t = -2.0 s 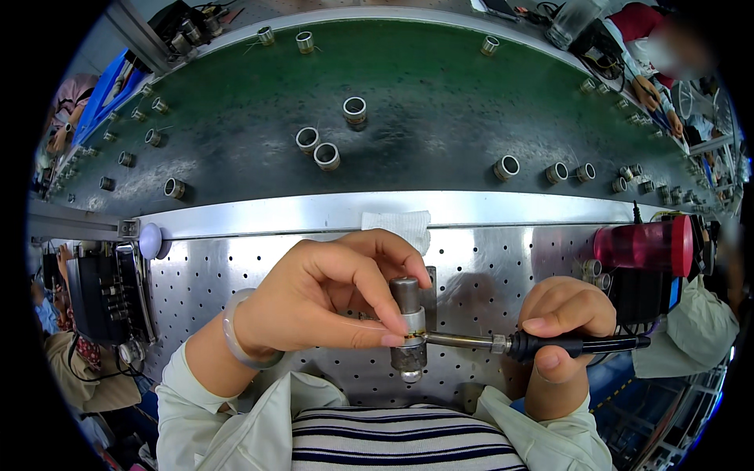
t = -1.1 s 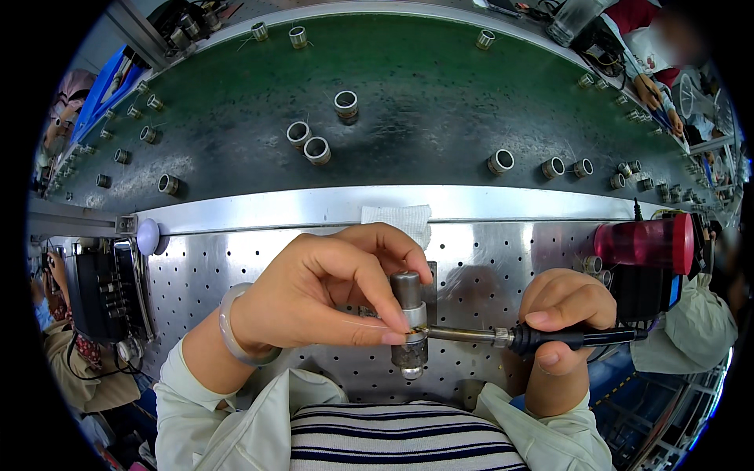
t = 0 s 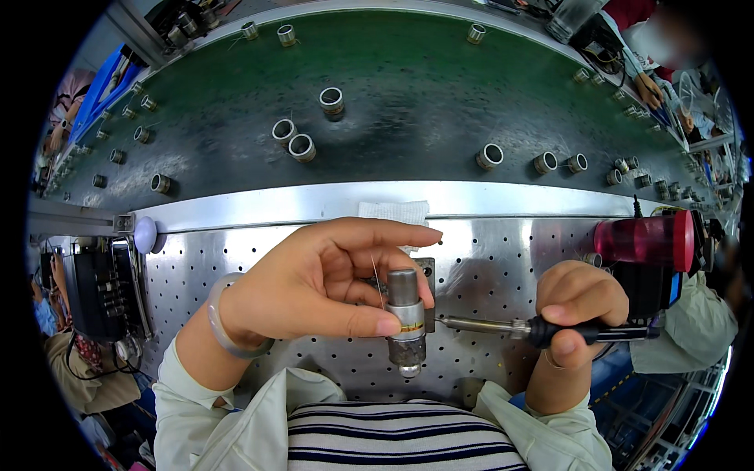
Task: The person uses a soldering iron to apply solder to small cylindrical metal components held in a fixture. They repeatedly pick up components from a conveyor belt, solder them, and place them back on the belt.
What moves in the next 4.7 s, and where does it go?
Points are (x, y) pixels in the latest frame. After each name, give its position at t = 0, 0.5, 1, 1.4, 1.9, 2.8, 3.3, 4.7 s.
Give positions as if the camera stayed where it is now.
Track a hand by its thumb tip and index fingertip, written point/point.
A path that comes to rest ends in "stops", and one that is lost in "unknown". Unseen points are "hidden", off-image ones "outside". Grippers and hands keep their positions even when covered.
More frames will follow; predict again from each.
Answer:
black-handled soldering iron: (543, 331) (531, 333) (537, 331) (537, 340) (542, 335) (584, 305) (577, 285) (585, 284)
small metal cylinder with wire leads: (405, 318) (412, 317) (417, 316) (421, 317) (427, 315) (422, 263) (181, 108) (168, 114)
small metal cylinder with wire leads: (284, 132) (284, 132) (284, 132) (284, 132) (284, 132) (284, 132) (284, 132) (450, 288)
left hand: (401, 334)/(430, 239) (395, 323)/(427, 237) (400, 323)/(428, 233) (406, 328)/(434, 233) (416, 326)/(435, 230) (410, 272)/(431, 185) (198, 105)/(187, 87) (438, 333)/(471, 269)
right hand: (541, 348)/(552, 315) (533, 346)/(539, 310) (536, 344)/(545, 311) (528, 355)/(544, 321) (538, 352)/(550, 318) (607, 312)/(597, 284) (605, 279)/(593, 272) (608, 274)/(595, 268)

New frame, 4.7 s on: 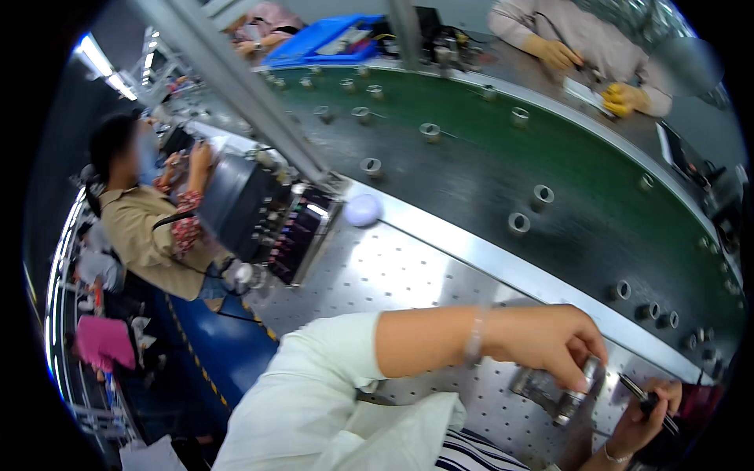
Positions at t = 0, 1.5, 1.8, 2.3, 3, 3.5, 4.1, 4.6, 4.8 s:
black-handled soldering iron: (648, 403) (620, 419) (619, 420) (620, 420) (623, 412) (624, 414) (628, 419) (623, 419) (632, 417)
small metal cylinder with wire leads: (593, 369) (580, 380) (581, 379) (579, 380) (572, 382) (574, 383) stops
left hand: (577, 392)/(601, 364) (561, 390)/(577, 380) (571, 383)/(597, 359) (578, 390)/(600, 343) (570, 388)/(588, 339) (574, 390)/(590, 339) (575, 389)/(593, 339) stops
right hand: (663, 400)/(658, 395) (613, 427)/(629, 409) (610, 428)/(628, 411) (614, 429)/(630, 411) (617, 424)/(634, 401) (619, 424)/(634, 404) (618, 430)/(635, 410) (614, 429)/(633, 409) (630, 425)/(642, 408)

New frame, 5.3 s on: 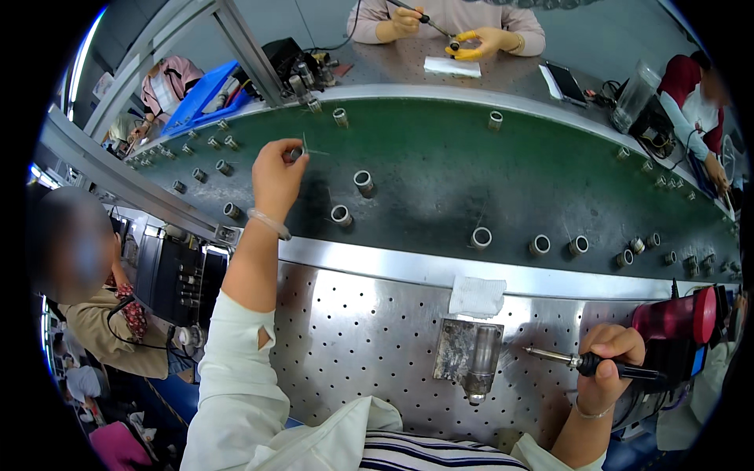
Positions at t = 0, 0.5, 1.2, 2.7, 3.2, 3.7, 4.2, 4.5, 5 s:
black-handled soldering iron: (588, 364) (590, 362) (579, 375) (571, 387) (587, 381) stops
small metal cylinder with wire leads: (364, 183) (367, 178) (489, 356) (498, 355) (500, 357) (502, 358) (507, 357) (510, 357) (514, 356)
left hand: (309, 159)/(301, 144) (372, 191)/(377, 168) (484, 358)/(508, 320) (492, 357)/(516, 314) (494, 366)/(516, 306) (491, 362)/(512, 304) (496, 363)/(514, 304) stops
right hand: (603, 366)/(604, 351) (601, 360)/(601, 348) (585, 375)/(589, 359) (559, 398)/(577, 376) (582, 391)/(593, 371) (578, 388)/(589, 366) (579, 389)/(592, 365) stops

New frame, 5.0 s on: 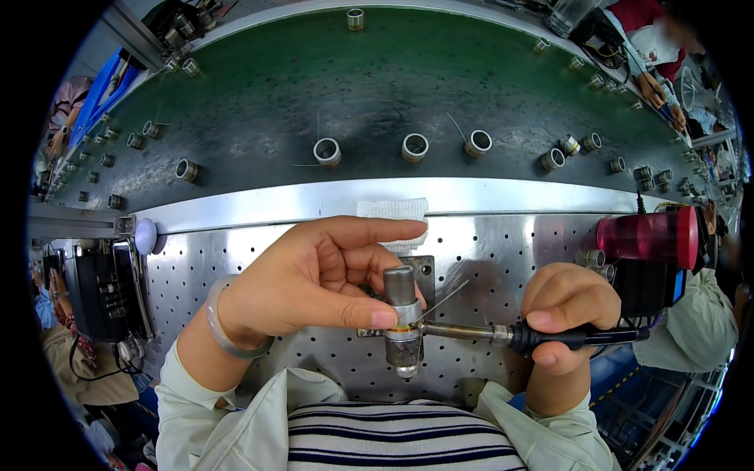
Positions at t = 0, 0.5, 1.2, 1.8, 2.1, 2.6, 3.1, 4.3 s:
black-handled soldering iron: (527, 338) (529, 335) (532, 336) (533, 338) (553, 327) (566, 306) (565, 297) (539, 327)
small metal cylinder with wire leads: (404, 316) (408, 315) (411, 314) (414, 314) (420, 311) (186, 92) (172, 116) (172, 116)
small metal cylinder with wire leads: (326, 152) (326, 152) (326, 152) (326, 152) (326, 152) (326, 152) (326, 152) (429, 311)
left hand: (389, 323)/(414, 231) (395, 322)/(416, 230) (405, 326)/(422, 230) (407, 326)/(421, 228) (411, 320)/(429, 226) (201, 97)/(192, 77) (297, 173)/(312, 142) (407, 320)/(428, 262)
right hand: (520, 356)/(536, 320) (523, 351)/(539, 318) (524, 355)/(541, 319) (523, 353)/(541, 320) (553, 337)/(563, 306) (579, 314)/(578, 282) (583, 299)/(575, 278) (540, 332)/(548, 305)

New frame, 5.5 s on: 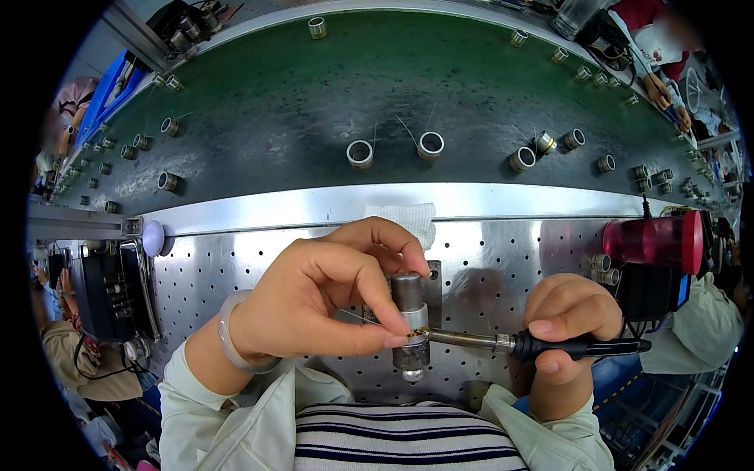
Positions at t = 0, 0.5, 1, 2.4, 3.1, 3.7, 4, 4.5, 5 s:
black-handled soldering iron: (530, 346) (533, 349) (550, 341) (541, 336) (542, 340) (545, 335) (553, 334) (583, 301) (575, 286)
small metal cylinder with wire leads: (413, 323) (415, 321) (416, 323) (426, 318) (430, 317) (434, 317) (443, 315) (224, 97) (192, 110)
left hand: (397, 349)/(392, 330) (399, 323)/(443, 250) (407, 335)/(436, 238) (414, 326)/(432, 230) (417, 326)/(434, 229) (425, 325)/(438, 229) (436, 326)/(445, 228) (249, 105)/(236, 78) (380, 162)/(380, 125)
right hand: (521, 361)/(540, 329) (521, 372)/(541, 336) (545, 357)/(557, 325) (536, 353)/(550, 319) (532, 355)/(550, 324) (537, 353)/(553, 320) (546, 349)/(560, 318) (605, 308)/(595, 282) (591, 287)/(583, 272)

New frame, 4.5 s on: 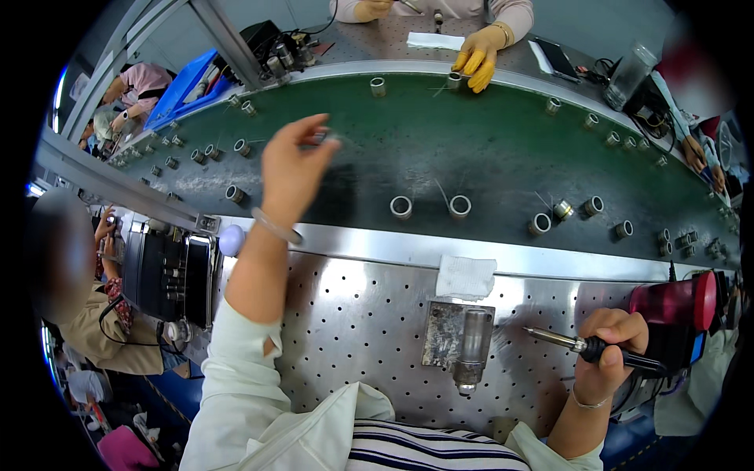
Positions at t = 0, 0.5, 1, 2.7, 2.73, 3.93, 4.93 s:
black-handled soldering iron: (593, 349) (588, 337) (589, 343) (567, 375) (567, 375) (575, 364) (582, 374)
small metal cylinder with wire leads: (322, 138) (295, 145) stops
small metal cylinder with wire leads: (459, 206) (459, 206) (478, 299) (482, 347) (482, 347) (487, 347) hidden
left hand: (339, 147)/(330, 121) (449, 219)/(452, 189) (477, 322)/(466, 291) (477, 347)/(507, 303) (477, 347)/(507, 303) (480, 348)/(512, 290) unknown
right hand: (608, 354)/(606, 335) (600, 337)/(597, 326) (600, 341)/(602, 327) (557, 385)/(574, 363) (556, 385)/(574, 363) (571, 373)/(584, 350) (578, 384)/(590, 358)

